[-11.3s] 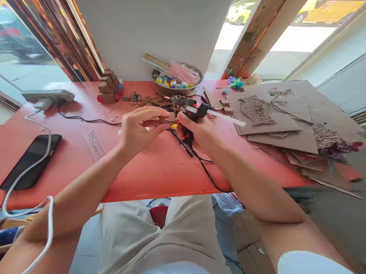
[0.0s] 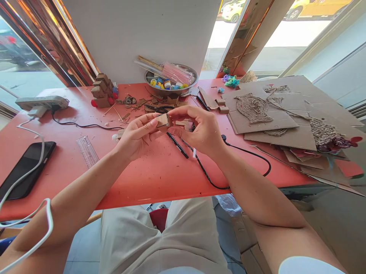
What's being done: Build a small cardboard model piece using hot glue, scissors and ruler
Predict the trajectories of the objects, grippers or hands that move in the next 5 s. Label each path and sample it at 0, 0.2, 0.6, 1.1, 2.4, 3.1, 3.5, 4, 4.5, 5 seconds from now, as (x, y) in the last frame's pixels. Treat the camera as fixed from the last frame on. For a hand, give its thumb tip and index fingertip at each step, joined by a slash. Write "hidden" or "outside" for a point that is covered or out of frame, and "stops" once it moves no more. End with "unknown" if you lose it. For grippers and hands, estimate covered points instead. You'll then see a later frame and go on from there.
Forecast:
small folded cardboard box piece: (163, 121) (163, 122) (164, 123) (165, 123) (167, 125) (168, 125) (165, 128) stops
left hand: (162, 119)/(160, 117) (162, 118)/(164, 123) (162, 121)/(161, 122) (164, 122)/(161, 116) (168, 124)/(166, 114) (169, 125)/(167, 115) (165, 119)/(164, 121) (164, 122)/(164, 122) (167, 124)/(166, 123) (167, 125)/(168, 123)
right hand: (157, 128)/(162, 118) (156, 129)/(161, 119) (162, 130)/(161, 123) (162, 131)/(161, 121) (167, 130)/(160, 122) (166, 130)/(161, 124) (166, 133)/(157, 126) stops

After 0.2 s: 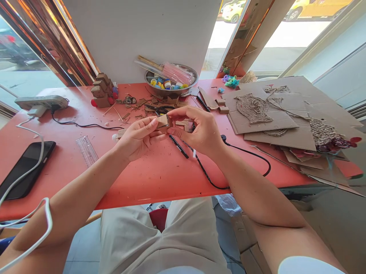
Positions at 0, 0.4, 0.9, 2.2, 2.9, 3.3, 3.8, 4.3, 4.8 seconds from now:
small folded cardboard box piece: (164, 122) (164, 123) (165, 123) (167, 125) (168, 125) (165, 127) stops
left hand: (162, 118)/(165, 123) (162, 121)/(161, 122) (165, 122)/(162, 116) (168, 124)/(166, 114) (169, 125)/(167, 115) (166, 118)/(165, 121) (165, 122)/(165, 122) (167, 124)/(166, 122) (168, 125)/(169, 123)
right hand: (157, 129)/(162, 119) (162, 130)/(161, 123) (163, 130)/(161, 121) (167, 130)/(160, 122) (166, 130)/(161, 124) (166, 133)/(157, 126) stops

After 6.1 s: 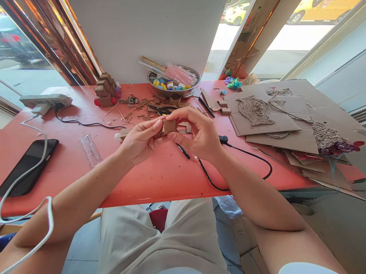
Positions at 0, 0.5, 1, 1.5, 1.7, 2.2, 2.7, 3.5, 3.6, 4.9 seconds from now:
left hand: (167, 120)/(167, 120) (166, 120)/(167, 115) (166, 121)/(167, 107) (168, 120)/(170, 110) (167, 120)/(169, 107) (166, 124)/(167, 105) (166, 124)/(167, 107) (167, 125)/(170, 107) (167, 125)/(171, 108) (174, 123)/(157, 127)

